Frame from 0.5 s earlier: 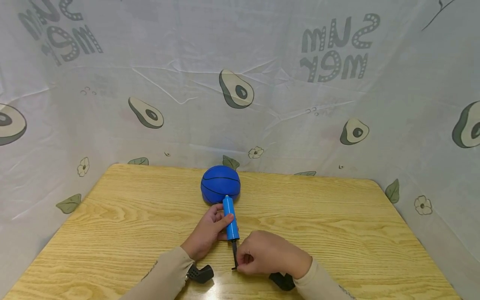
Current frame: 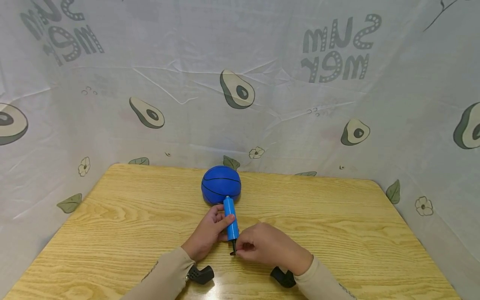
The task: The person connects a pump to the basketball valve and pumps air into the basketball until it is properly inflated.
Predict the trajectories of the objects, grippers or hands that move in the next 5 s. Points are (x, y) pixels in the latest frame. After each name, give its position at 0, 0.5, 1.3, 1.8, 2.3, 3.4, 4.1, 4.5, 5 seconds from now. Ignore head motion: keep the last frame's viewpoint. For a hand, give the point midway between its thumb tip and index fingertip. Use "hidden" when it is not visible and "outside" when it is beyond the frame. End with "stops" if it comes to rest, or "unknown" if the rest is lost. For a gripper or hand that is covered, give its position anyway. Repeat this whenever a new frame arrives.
right hand: (243, 254) (244, 266) (243, 258) (242, 256) (241, 281) (244, 260) (242, 280) (244, 257) (244, 263)

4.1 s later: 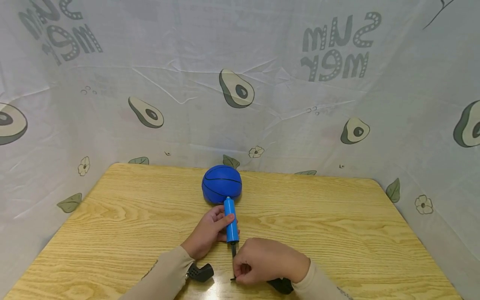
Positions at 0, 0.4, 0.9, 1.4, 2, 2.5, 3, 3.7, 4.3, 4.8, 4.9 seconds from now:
right hand: (242, 279) (244, 256) (244, 262) (241, 282) (245, 255) (244, 265) (243, 280) (245, 259) (244, 283) (247, 259) (246, 257)

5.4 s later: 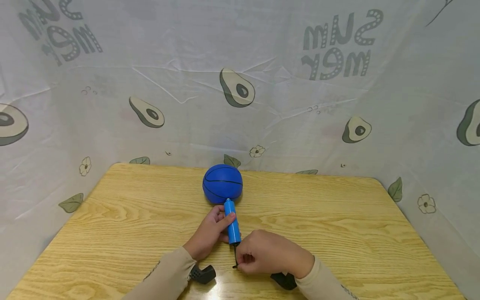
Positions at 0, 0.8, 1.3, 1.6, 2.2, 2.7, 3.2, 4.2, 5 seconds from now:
right hand: (246, 267) (245, 265) (245, 259) (244, 272) (245, 276) (247, 257) (246, 275) (244, 257) (242, 287)

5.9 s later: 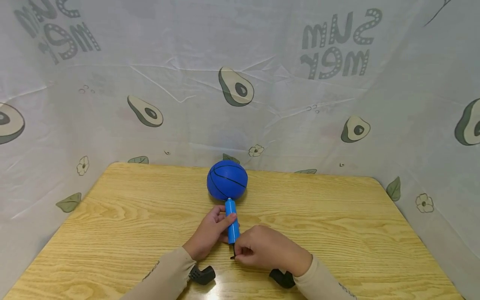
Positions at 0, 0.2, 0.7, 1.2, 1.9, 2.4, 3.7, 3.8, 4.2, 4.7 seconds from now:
right hand: (243, 259) (242, 267) (239, 282) (242, 254) (241, 276) (243, 273) (240, 286) (240, 281) (243, 257) (242, 265)

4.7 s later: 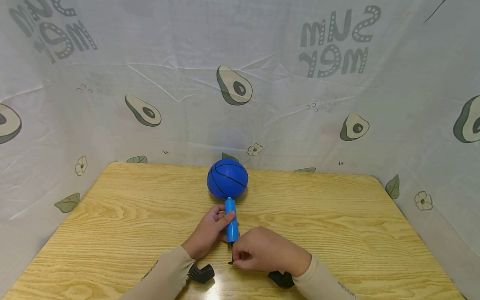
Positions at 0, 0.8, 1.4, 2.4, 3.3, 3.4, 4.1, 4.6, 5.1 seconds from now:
right hand: (241, 264) (241, 268) (243, 259) (244, 263) (239, 285) (239, 285) (240, 256) (241, 271) (239, 284)

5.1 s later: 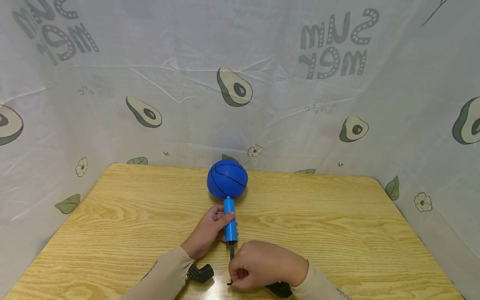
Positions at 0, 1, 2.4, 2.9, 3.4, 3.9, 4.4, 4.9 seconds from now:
right hand: (239, 285) (241, 269) (239, 269) (239, 289) (240, 257) (240, 268) (238, 288) (241, 259)

